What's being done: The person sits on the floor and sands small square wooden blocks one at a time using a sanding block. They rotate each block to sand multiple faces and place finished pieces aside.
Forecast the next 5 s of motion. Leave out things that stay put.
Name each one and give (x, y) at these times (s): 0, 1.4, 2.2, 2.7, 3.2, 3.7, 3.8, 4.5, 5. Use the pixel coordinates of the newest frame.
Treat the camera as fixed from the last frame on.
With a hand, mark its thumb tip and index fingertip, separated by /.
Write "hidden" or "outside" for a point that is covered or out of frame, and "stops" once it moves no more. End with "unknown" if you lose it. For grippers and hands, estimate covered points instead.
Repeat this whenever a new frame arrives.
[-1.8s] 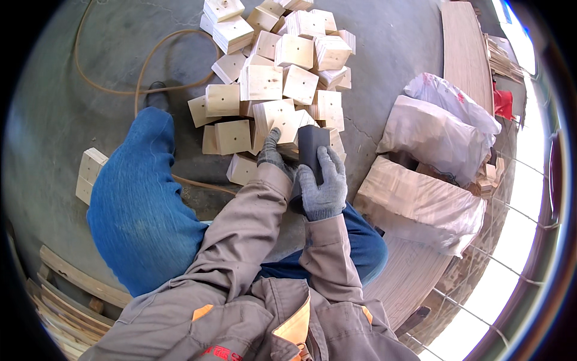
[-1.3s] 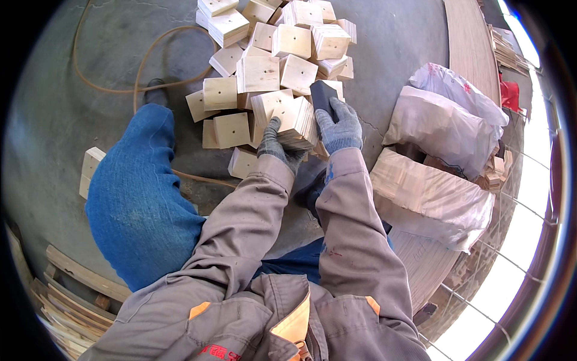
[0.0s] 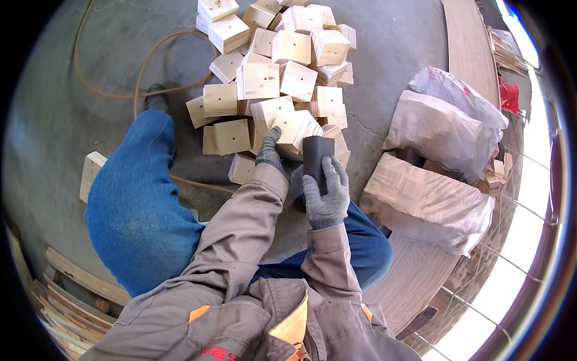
dark sanding block: (317, 162) (378, 226) (353, 217) (358, 216) (347, 198) (351, 210) (346, 216) (323, 202) (314, 208)
square wooden block: (296, 133) (298, 183) (278, 186) (276, 179) (304, 211) (298, 163) (295, 157) (294, 148) (284, 138)
left hand: (275, 127)/(286, 126) (288, 152)/(319, 161) (286, 171)/(301, 157) (270, 146)/(297, 148) (297, 181)/(324, 190) (285, 165)/(296, 148) (280, 163)/(290, 145) (283, 164)/(282, 149) (275, 154)/(278, 143)
right hand: (310, 176)/(328, 157) (369, 250)/(385, 219) (340, 233)/(359, 216) (344, 234)/(362, 217) (348, 208)/(351, 191) (362, 227)/(355, 198) (356, 234)/(352, 202) (324, 215)/(331, 194) (310, 222)/(326, 202)

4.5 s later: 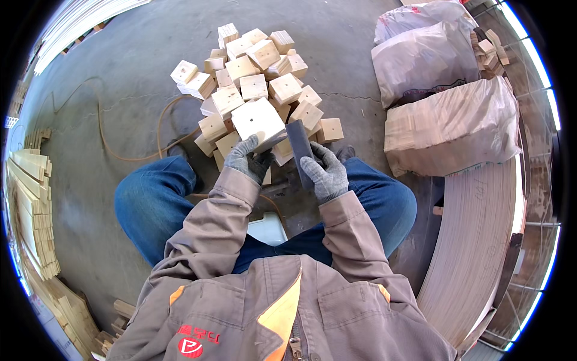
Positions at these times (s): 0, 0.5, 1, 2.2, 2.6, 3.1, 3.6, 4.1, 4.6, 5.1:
dark sanding block: (301, 152) (296, 160) (312, 149) (330, 138) (378, 127) (426, 125) (428, 139) (421, 133) (415, 126) (413, 124)
square wooden block: (259, 125) (247, 121) (250, 121) (205, 100) (69, 127) (153, 235) (163, 237) (198, 241) (189, 242) (144, 239)
left hand: (252, 136)/(255, 131) (242, 131)/(249, 128) (241, 130)/(251, 128) (186, 113)/(211, 107) (62, 154)/(80, 133) (154, 243)/(160, 241) (170, 246)/(168, 245) (204, 250)/(199, 247) (195, 252)/(191, 249) (150, 249)/(149, 247)
right hand: (303, 160)/(310, 145) (296, 172)/(308, 153) (309, 157)/(319, 143) (327, 153)/(338, 137) (383, 132)/(383, 123) (430, 119)/(423, 122) (424, 122)/(419, 127) (419, 117)/(415, 123) stops

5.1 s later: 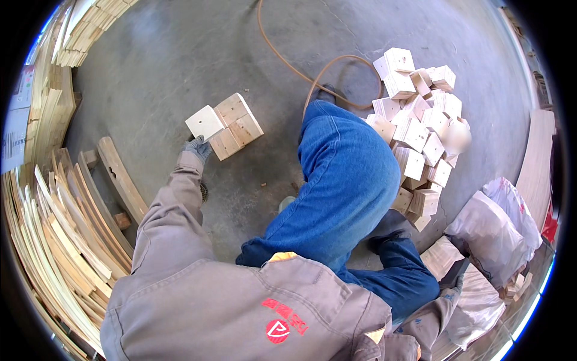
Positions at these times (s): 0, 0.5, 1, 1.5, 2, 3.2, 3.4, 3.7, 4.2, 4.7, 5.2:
dark sanding block: (453, 273) (454, 274) (454, 272) (454, 271) (450, 278) (446, 278) (447, 276) (446, 276) (446, 285) (459, 283) (460, 244)
square wooden block: (205, 124) (208, 120) (210, 121) (207, 121) (212, 118) (232, 140) (232, 140) (232, 140) hidden hidden hidden
left hand: (200, 137)/(200, 133) (200, 131)/(201, 129) (202, 131)/(204, 130) (203, 135)/(190, 135) (220, 129)/(199, 107) (228, 97)/(215, 73) (257, 60)/(248, 38) (358, 37)/(358, 19) (384, 199)/(400, 184) (378, 186)/(395, 162) (393, 168)/(411, 140)
right hand: (461, 272)/(455, 272) (460, 274)/(454, 273) (461, 273)/(455, 272) (460, 273)/(454, 273) (457, 279)/(450, 278) (450, 279)/(449, 277) (450, 278)/(450, 276) (448, 278)/(449, 277) (447, 286)/(449, 285) (460, 287)/(462, 283) (460, 252)/(465, 246)

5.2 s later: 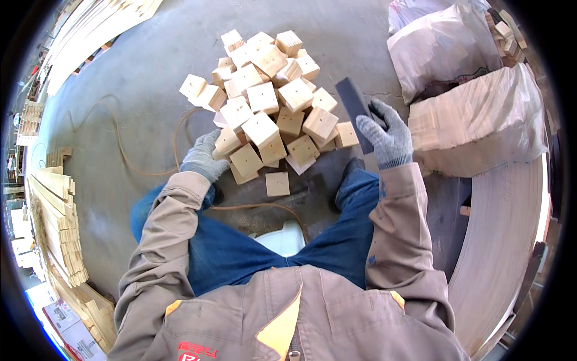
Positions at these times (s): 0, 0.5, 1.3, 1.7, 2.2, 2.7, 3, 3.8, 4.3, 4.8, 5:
dark sanding block: (356, 113) (368, 113) (379, 117) (382, 120) (357, 126) (351, 127) (351, 126) (383, 125) (389, 125) (401, 133) (403, 133)
square wooden block: (269, 60) (269, 60) (269, 65) (263, 57) (241, 138) (262, 129) stops
left hand: (224, 163)/(215, 132) (242, 107)/(226, 76) (268, 66)/(256, 45) (261, 64)/(248, 42) (239, 129)/(237, 124) (252, 124)/(245, 126) (250, 124)/(242, 124) (259, 173)/(254, 172) (322, 158)/(295, 125) (327, 138)/(302, 110) (328, 143)/(304, 112)
right hand: (360, 120)/(372, 104) (375, 120)/(382, 106) (392, 117)/(393, 118) (390, 127)/(396, 114) (359, 138)/(371, 115) (351, 138)/(366, 115) (353, 138)/(367, 115) (384, 133)/(397, 115) (393, 135)/(402, 119) (409, 143)/(415, 125) (412, 143)/(418, 125)

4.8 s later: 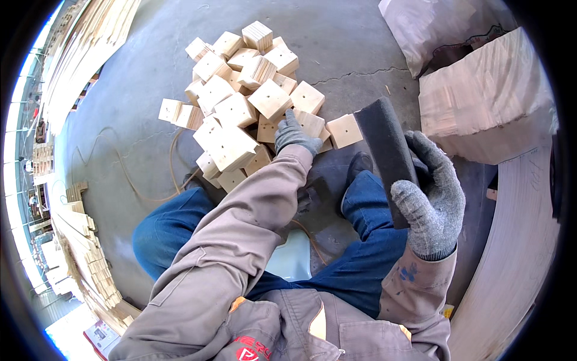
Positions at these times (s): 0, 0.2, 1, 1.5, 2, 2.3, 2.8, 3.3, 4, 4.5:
dark sanding block: (389, 160) (393, 159) (335, 148) (331, 149) (258, 158) (222, 161) (219, 114) (217, 149) (237, 166) (217, 115)
square wooden block: (307, 125) (310, 133) (205, 124) (224, 139) (229, 136) (224, 137) (231, 138) (233, 137) (237, 130) (237, 135)
left hand: (318, 141)/(284, 113) (317, 151)/(285, 118) (217, 143)/(189, 122) (239, 154)/(207, 129) (204, 131)/(222, 118) (209, 133)/(220, 118) (221, 128)/(233, 114) (234, 135)/(231, 120) (242, 135)/(238, 117) (223, 125)/(235, 115)
right hand: (397, 185)/(415, 138) (403, 182)/(420, 136) (334, 164)/(355, 129) (330, 168)/(352, 131) (269, 183)/(263, 147) (235, 188)/(221, 162) (223, 134)/(219, 106) (225, 171)/(216, 145) (245, 190)/(235, 163) (220, 136)/(219, 109)

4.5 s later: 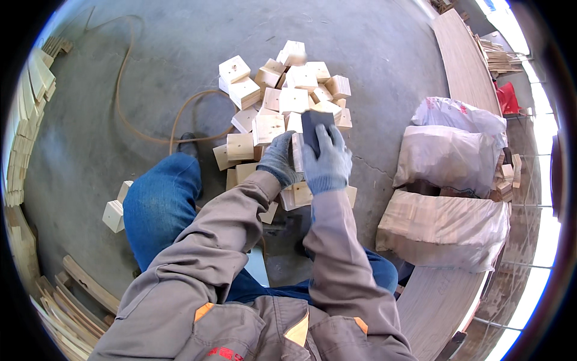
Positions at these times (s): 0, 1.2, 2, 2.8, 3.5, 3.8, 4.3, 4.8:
dark sanding block: (318, 132) (316, 176) (319, 181) (324, 181) (325, 144) (329, 177) (329, 131) (330, 163)
left hand: (300, 136)/(307, 135) (310, 156)/(306, 140) (309, 155)/(309, 140) (310, 157)/(308, 139) (304, 158)/(299, 139) (313, 163)/(309, 141) (295, 135)/(303, 134) (314, 160)/(311, 142)
right hand: (307, 147)/(321, 128) (306, 195)/(319, 174) (308, 199)/(322, 178) (312, 197)/(327, 177) (312, 159)/(327, 140) (318, 195)/(332, 174) (319, 146)/(333, 127) (321, 179)/(335, 157)

